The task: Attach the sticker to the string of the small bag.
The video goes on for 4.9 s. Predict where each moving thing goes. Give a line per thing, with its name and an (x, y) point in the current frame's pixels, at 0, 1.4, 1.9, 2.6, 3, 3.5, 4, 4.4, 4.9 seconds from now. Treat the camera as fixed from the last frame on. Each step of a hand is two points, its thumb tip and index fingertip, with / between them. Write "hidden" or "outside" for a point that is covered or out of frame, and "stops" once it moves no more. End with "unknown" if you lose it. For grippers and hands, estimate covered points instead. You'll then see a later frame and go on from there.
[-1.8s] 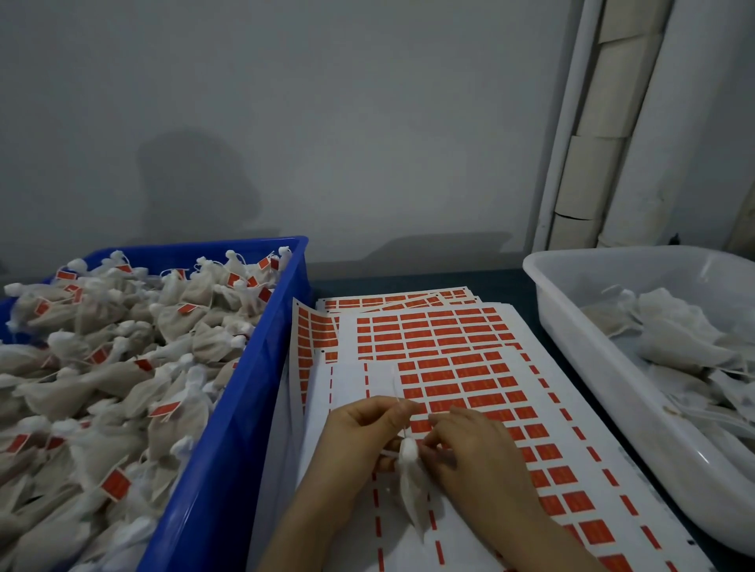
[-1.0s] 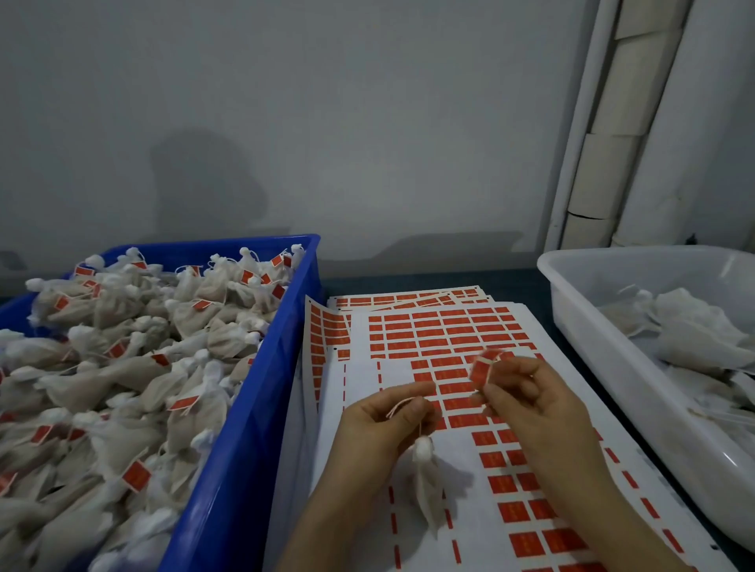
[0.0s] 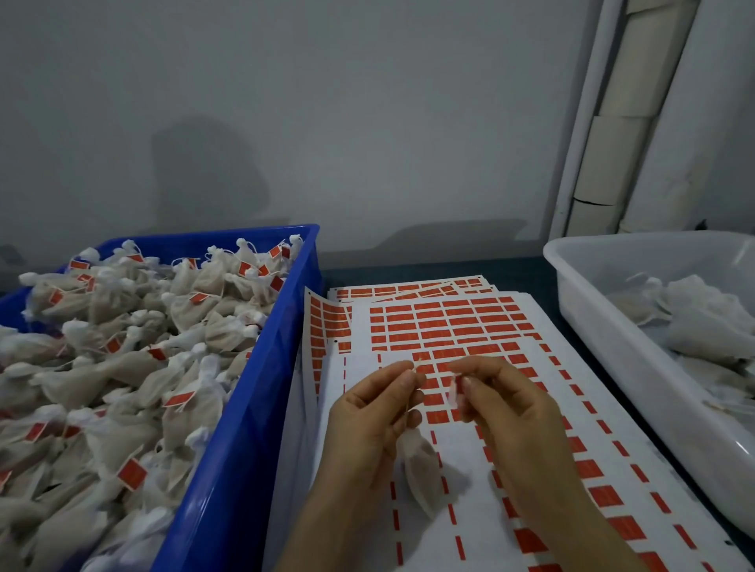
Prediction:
small white drawstring bag: (421, 472) (431, 485) (437, 486) (431, 483) (422, 478) (419, 473) stops
red label sticker: (454, 389) (435, 391) (441, 390) (430, 382) (443, 379) (438, 385) (436, 384) stops
left hand: (414, 380)/(418, 365) (428, 387)/(445, 386) (457, 402)/(460, 380) (431, 384)/(414, 365) (436, 391)/(437, 373) (430, 386)/(437, 374) (427, 383)/(431, 364) (425, 385)/(432, 371) (415, 381)/(424, 377)
right hand: (462, 377)/(451, 375) (434, 395)/(441, 361) (448, 385)/(456, 358) (441, 387)/(440, 386) (451, 389)/(448, 383) (440, 390)/(448, 363) (445, 387)/(459, 359) (448, 388)/(467, 364) (448, 387)/(460, 370)

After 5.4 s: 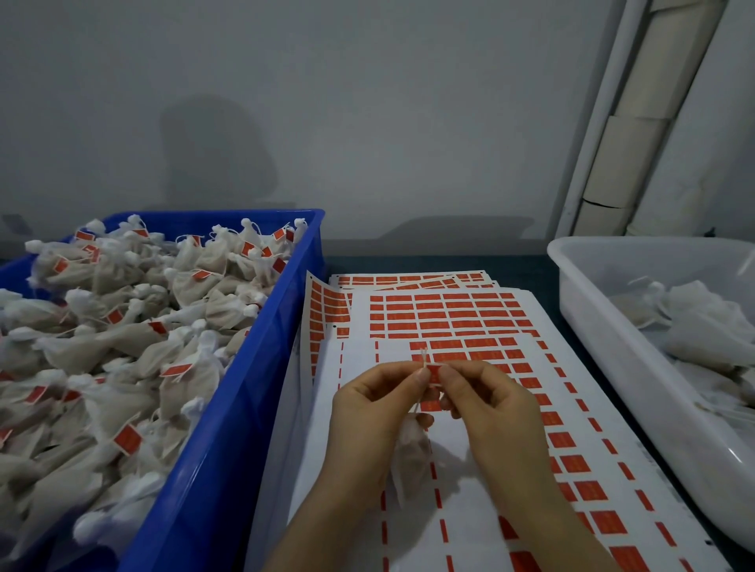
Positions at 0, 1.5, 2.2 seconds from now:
small white drawstring bag: (409, 456) (407, 408) (326, 326)
red label sticker: (433, 374) (395, 364) hidden
left hand: (423, 367)/(431, 360) (377, 353)/(383, 359) (317, 313)/(313, 309)
right hand: (441, 372)/(438, 370) (422, 379)/(422, 385) (469, 356)/(451, 363)

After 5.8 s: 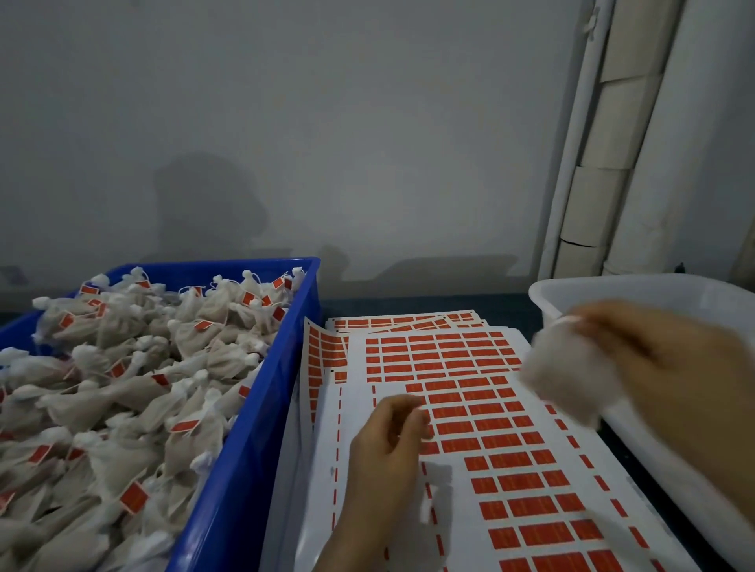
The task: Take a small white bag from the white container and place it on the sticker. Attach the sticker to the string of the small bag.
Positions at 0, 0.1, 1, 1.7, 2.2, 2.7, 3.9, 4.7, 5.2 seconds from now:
small white drawstring bag: hidden hidden (427, 432) (422, 435) (418, 428) (419, 438) (419, 437) (400, 445) (414, 447)

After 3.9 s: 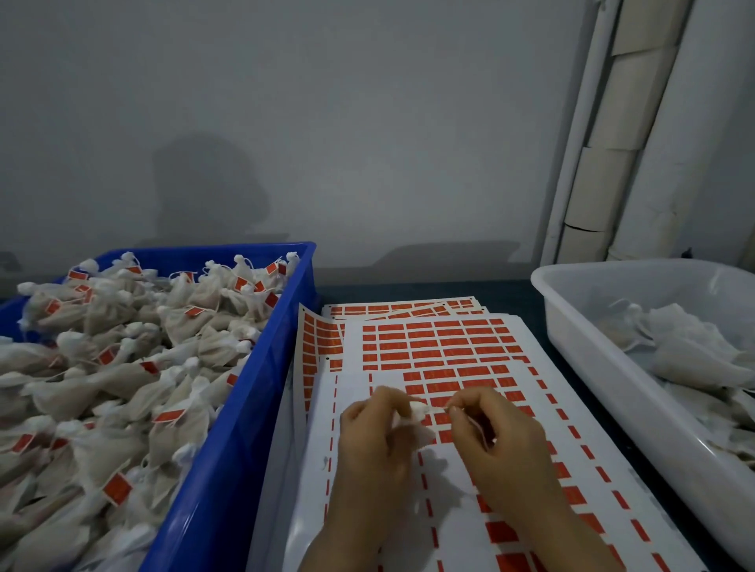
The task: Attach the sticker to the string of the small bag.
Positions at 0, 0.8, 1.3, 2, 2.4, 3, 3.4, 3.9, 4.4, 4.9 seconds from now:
small white drawstring bag: (413, 427) (394, 435) (409, 437) (402, 444) (402, 443) (407, 451) (424, 453) (434, 475) (422, 458) (418, 478)
left hand: (426, 416)/(420, 412) (402, 397)/(402, 406) (419, 422)/(417, 405) (390, 403)/(394, 414) (387, 404)/(392, 390) (410, 399)/(422, 405) (406, 401)/(420, 425) (431, 427)/(439, 431) (404, 400)/(415, 411) (413, 399)/(419, 402)
right hand: (443, 416)/(446, 418) (406, 443)/(397, 428) (416, 448)/(415, 438) (411, 455)/(413, 444) (408, 453)/(412, 437) (411, 432)/(416, 436) (429, 428)/(424, 424) (430, 430)/(426, 420) (430, 404)/(421, 396) (414, 428)/(407, 435)

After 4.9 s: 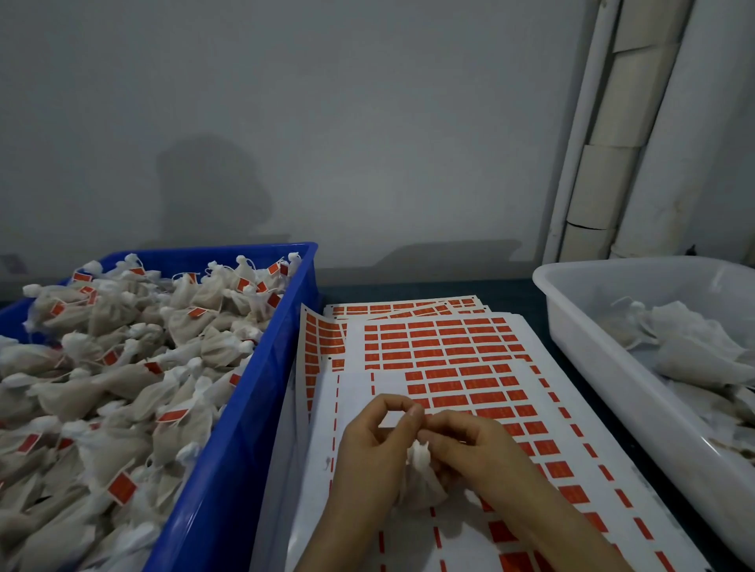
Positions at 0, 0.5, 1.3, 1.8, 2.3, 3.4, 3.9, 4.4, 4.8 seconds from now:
small white drawstring bag: (420, 478) (426, 455) (418, 439) (415, 441) (425, 457) (424, 494) (394, 472) (393, 471) (398, 479)
left hand: (415, 398)/(421, 402) (447, 410)/(440, 397) (440, 416)/(434, 415) (432, 411)/(428, 423) (426, 407)/(432, 415) (424, 410)/(434, 421) (380, 386)/(392, 389) (384, 390)/(395, 396) (392, 393)/(402, 396)
right hand: (416, 428)/(409, 435) (431, 410)/(424, 418) (452, 400)/(439, 401) (465, 390)/(461, 397) (475, 380)/(464, 378) (436, 396)/(431, 388) (406, 436)/(415, 412) (409, 433)/(411, 419) (415, 431)/(413, 416)

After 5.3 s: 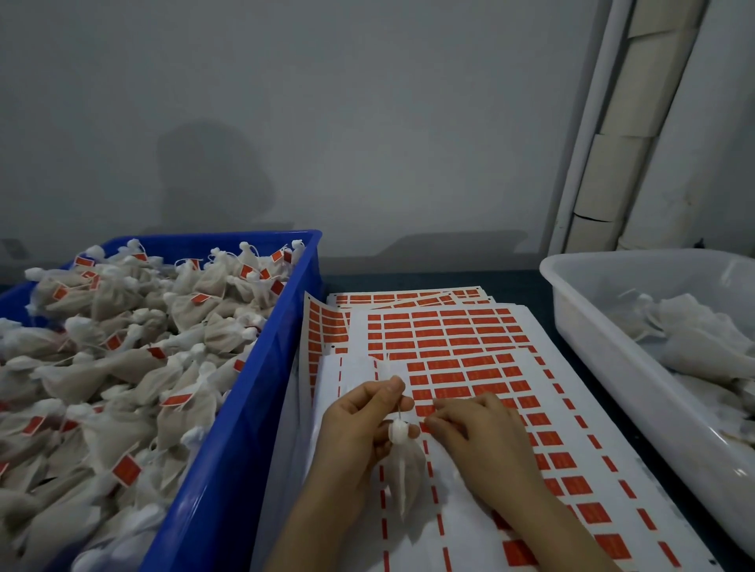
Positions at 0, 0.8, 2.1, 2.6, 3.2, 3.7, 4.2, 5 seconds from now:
small white drawstring bag: (403, 468) (407, 469) (411, 484) (413, 483) (417, 485) (419, 485) (419, 482) (422, 479)
red label sticker: (426, 412) (429, 407) (438, 396) (432, 399) (432, 402) (422, 395) (427, 396) (442, 399)
left hand: (398, 381)/(408, 384) (402, 380)/(416, 382) (422, 390)/(435, 386) (424, 389)/(437, 384) (422, 390)/(442, 384) (431, 397)/(440, 390) (445, 406)/(409, 371) (431, 401)/(434, 380)
right hand: (422, 413)/(425, 400) (432, 404)/(432, 403) (449, 398)/(440, 376) (440, 403)/(436, 379) (433, 407)/(432, 379) (437, 394)/(436, 384) (439, 390)/(440, 399) (455, 380)/(452, 361)

